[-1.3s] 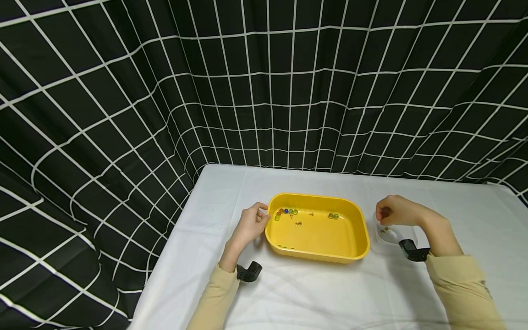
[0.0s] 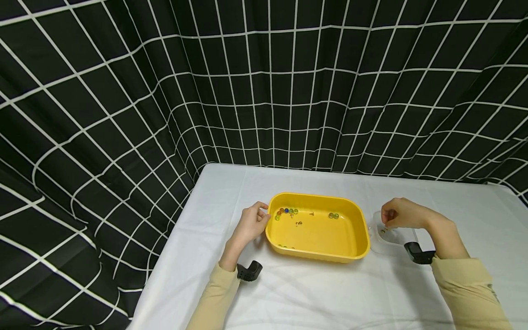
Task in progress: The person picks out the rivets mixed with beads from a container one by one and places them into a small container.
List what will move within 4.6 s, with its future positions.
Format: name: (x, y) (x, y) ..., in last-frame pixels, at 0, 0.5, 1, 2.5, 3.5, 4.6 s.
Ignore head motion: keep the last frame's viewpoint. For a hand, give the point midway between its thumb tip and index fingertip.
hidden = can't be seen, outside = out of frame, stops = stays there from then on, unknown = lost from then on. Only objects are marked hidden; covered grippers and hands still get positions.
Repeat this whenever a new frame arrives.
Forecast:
right hand: (391, 226) (388, 223) (375, 218) (332, 216) (319, 217) (317, 221)

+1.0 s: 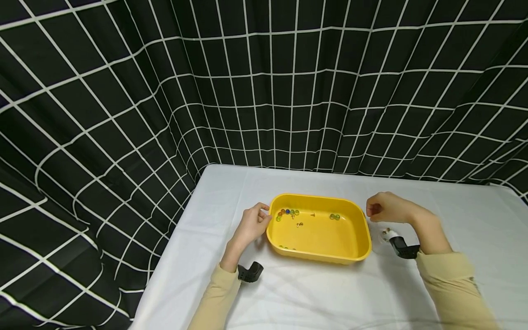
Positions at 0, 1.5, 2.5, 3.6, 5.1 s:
small metal rivet: (313, 215) (313, 215) hidden hidden (316, 228)
right hand: (377, 219) (333, 217) (320, 218) (318, 222) (325, 229)

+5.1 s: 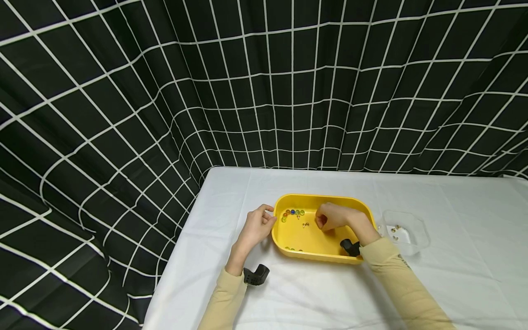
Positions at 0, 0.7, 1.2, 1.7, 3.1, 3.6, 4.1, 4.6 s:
small metal rivet: (321, 228) (324, 230) (329, 230) (336, 229) (354, 219) (366, 218) (376, 219) (387, 220)
right hand: (330, 229) (333, 231) (337, 228) (344, 226) (362, 219) (373, 217) (384, 218) (394, 219)

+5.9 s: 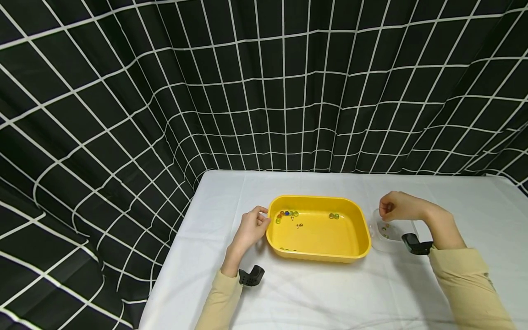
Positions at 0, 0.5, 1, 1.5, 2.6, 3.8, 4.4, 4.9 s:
right hand: (388, 219) (380, 216) (367, 214) (349, 214) (318, 221) (307, 226) stops

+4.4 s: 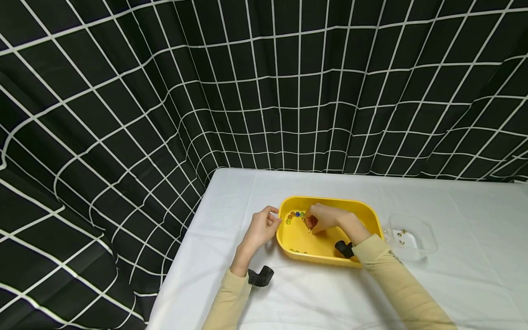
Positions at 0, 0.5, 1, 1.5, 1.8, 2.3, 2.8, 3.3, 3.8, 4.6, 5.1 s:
small metal rivet: hidden (310, 229) (312, 230) (314, 230) (318, 231) (325, 230) (336, 229) (347, 228) (353, 226) (362, 225) (374, 224)
right hand: (318, 231) (319, 232) (320, 232) (322, 231) (325, 230) (334, 228) (343, 226) (353, 225) (361, 225) (368, 224) (380, 222)

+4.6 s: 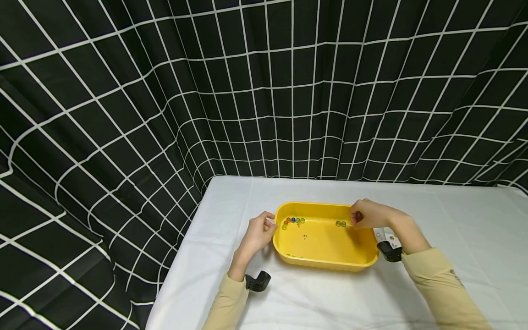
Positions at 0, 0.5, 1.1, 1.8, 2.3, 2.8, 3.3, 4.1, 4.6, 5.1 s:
small metal rivet: (355, 227) (365, 226) (376, 227) (386, 229) (391, 231) hidden hidden hidden hidden hidden
right hand: (361, 226) (371, 224) (383, 225) (391, 229) (396, 232) (398, 233) (390, 226) (360, 219) (339, 221) (327, 223)

